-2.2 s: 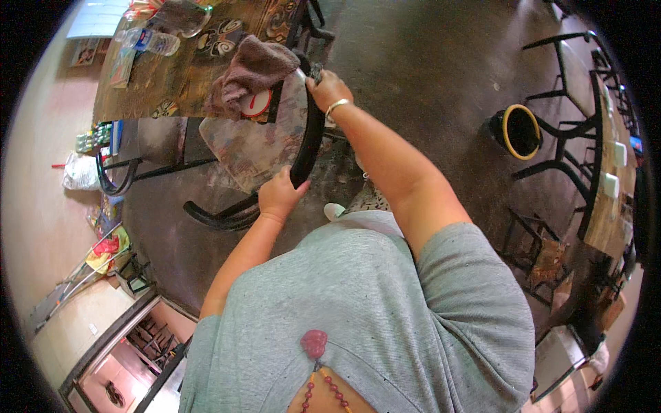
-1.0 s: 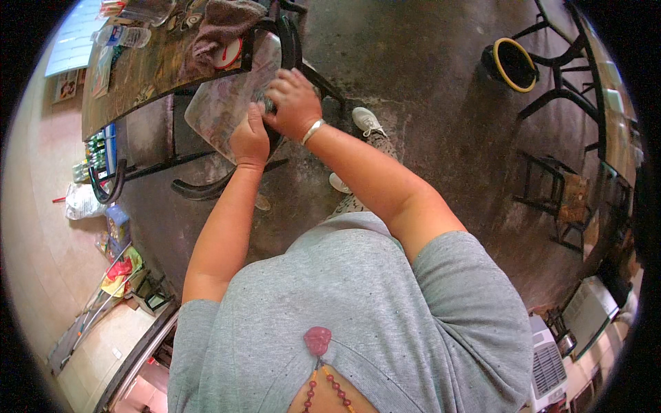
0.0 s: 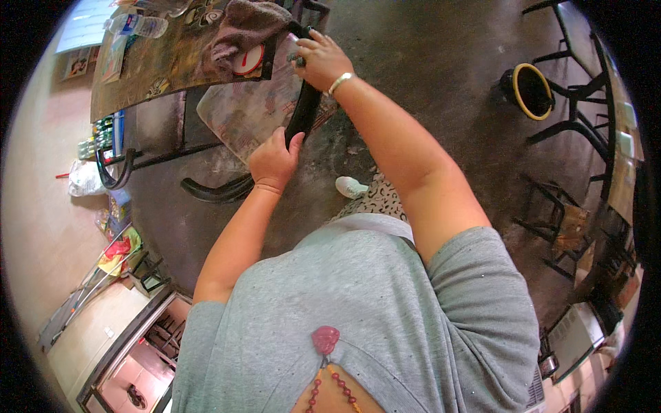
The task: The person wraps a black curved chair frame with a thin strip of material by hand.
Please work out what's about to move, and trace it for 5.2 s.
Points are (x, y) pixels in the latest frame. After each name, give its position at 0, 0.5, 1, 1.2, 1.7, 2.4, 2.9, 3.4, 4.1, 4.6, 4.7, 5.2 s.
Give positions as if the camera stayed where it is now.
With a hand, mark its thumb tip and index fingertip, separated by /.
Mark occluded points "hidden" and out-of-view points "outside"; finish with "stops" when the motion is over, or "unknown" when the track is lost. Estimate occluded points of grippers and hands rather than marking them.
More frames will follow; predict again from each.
steel wool scrubber: (299, 60) (293, 121) (273, 159) (246, 182) (298, 97) (233, 158) (211, 200) (210, 185) (208, 181) (233, 170) (239, 167) (275, 153)
left hand: (297, 135)/(283, 133) (294, 139)/(283, 137) (254, 166)/(255, 172) (238, 172)/(242, 177) (241, 168)/(246, 175) (235, 175)/(227, 159) (223, 200)/(201, 195) (209, 179)/(207, 181) (210, 178)/(208, 181) (266, 163)/(266, 168) (257, 169)/(258, 170) (268, 164)/(274, 160)
right hand: (294, 65)/(299, 53) (290, 119)/(291, 105) (269, 167)/(274, 149) (254, 195)/(257, 177) (289, 106)/(301, 88) (232, 146)/(240, 153) (274, 138)/(295, 126) (280, 130)/(293, 128) (282, 129)/(294, 127) (279, 131)/(288, 130) stops

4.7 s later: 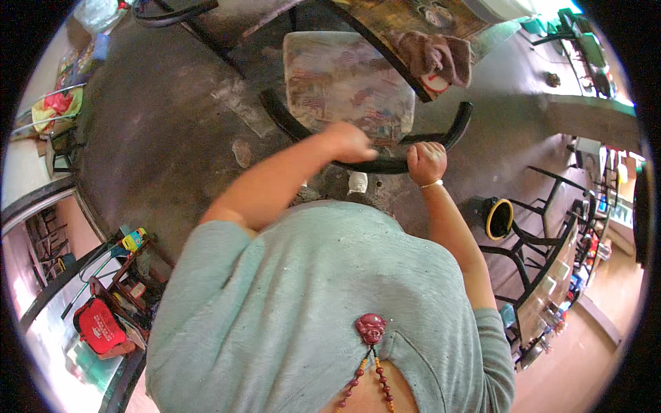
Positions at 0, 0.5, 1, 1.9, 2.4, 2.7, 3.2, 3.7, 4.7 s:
steel wool scrubber: (349, 133) (391, 153) (368, 154) (360, 163) (362, 163) (363, 163) (366, 163) (362, 164) (290, 111)
left hand: (371, 151)/(353, 147) (387, 158)/(376, 154) (366, 160)/(358, 151) (360, 162)/(354, 149) (347, 146)/(334, 144) (387, 179)/(385, 160) (373, 176)/(363, 152) (358, 171)/(355, 148) (298, 100)/(289, 99)
right hand: (413, 146)/(416, 150) (411, 146)/(416, 152) (411, 146)/(413, 150) (414, 147)/(416, 149) (416, 147)/(417, 149) (416, 147)/(418, 149) (400, 149)/(405, 153) (355, 174)/(370, 156) (351, 168)/(372, 154)

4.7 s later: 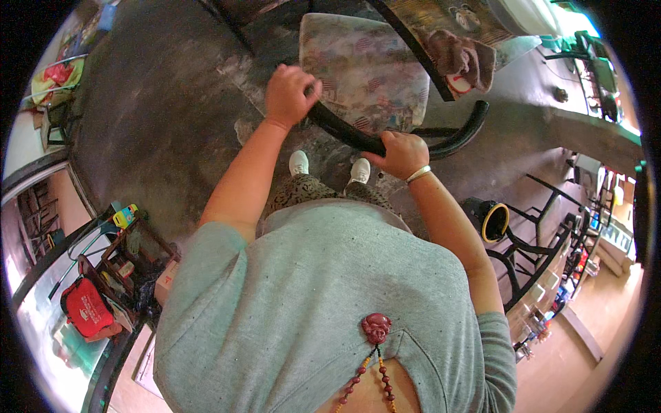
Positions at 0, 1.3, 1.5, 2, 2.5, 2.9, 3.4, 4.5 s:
steel wool scrubber: (309, 91) (295, 72) (301, 79) (315, 98) (278, 81) (338, 134) (368, 149) (323, 119)
left hand: (319, 81)/(309, 79) (304, 81)/(291, 68) (312, 89)/(298, 74) (324, 108)/(309, 90) (283, 72)/(280, 89) (359, 134)/(324, 133) (377, 149)/(370, 136) (331, 123)/(313, 117)
right hand: (366, 157)/(389, 145) (369, 161)/(393, 152) (370, 161)/(393, 153) (372, 160)/(390, 148) (370, 160)/(390, 149) (374, 157)/(389, 143) (376, 157)/(391, 148) (385, 149)/(384, 131)

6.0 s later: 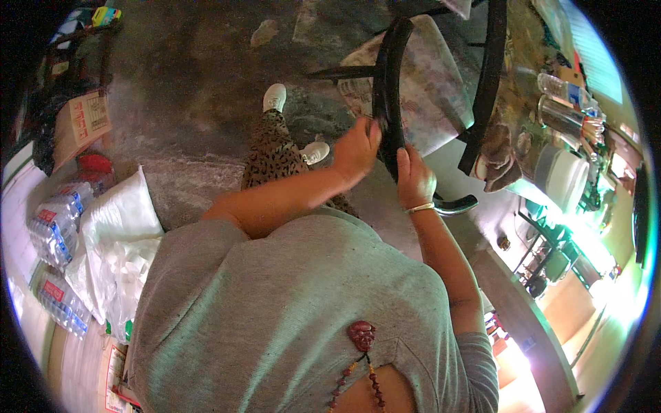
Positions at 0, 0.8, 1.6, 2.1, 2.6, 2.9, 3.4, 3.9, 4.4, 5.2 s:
steel wool scrubber: (373, 125) (369, 82) (384, 107) (375, 92) (366, 77) (360, 69) (375, 64) (372, 56) (375, 52) (380, 45)
left hand: (378, 126)/(368, 127) (377, 90)/(365, 83) (398, 110)/(379, 99) (382, 93)/(366, 96) (382, 125)/(367, 120) (375, 67)/(357, 66) (389, 68)/(373, 69) (390, 54)/(370, 54) (388, 69)/(375, 69) (391, 42)/(378, 45)

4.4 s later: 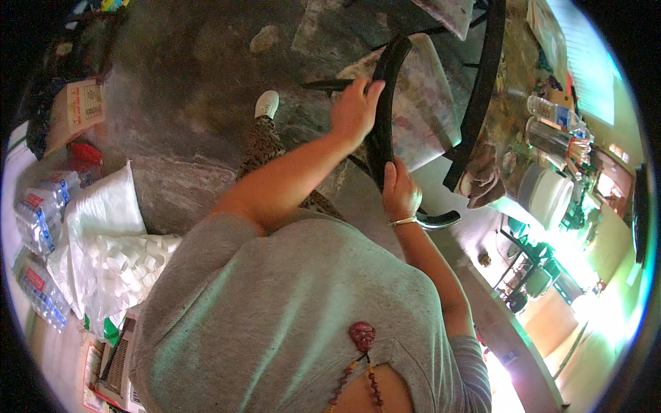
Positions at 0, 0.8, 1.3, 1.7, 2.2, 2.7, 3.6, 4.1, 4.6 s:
steel wool scrubber: (371, 66) (376, 60) (380, 84) (365, 80) (378, 47) (373, 58) hidden hidden (377, 82)
left hand: (382, 84)/(369, 83) (387, 57)/(374, 59) (389, 86)/(378, 77) (372, 80)/(364, 77) (385, 44)/(378, 49) (380, 53)/(375, 63) (384, 48)/(376, 61) (398, 37)/(388, 40) (387, 86)/(375, 67)
right hand: (388, 165)/(395, 158) (389, 169)/(396, 159) (387, 171)/(395, 159) (384, 173)/(392, 160) (383, 179)/(392, 165) stops

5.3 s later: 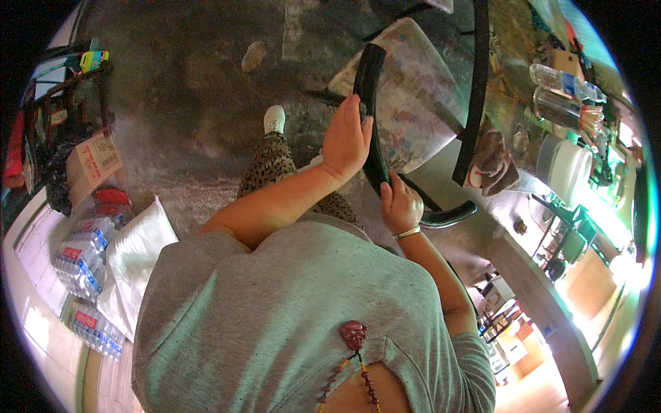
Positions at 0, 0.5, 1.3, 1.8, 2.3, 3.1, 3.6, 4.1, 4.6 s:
steel wool scrubber: (362, 110) hidden hidden (351, 64) hidden hidden hidden hidden hidden
left hand: (373, 119)/(355, 94) (391, 43)/(371, 35) (386, 67)/(353, 39) (378, 79)/(363, 54) (374, 78)/(376, 68) (380, 54)/(376, 44) (379, 48)/(370, 41) (382, 103)/(376, 96) (385, 115)/(375, 111)

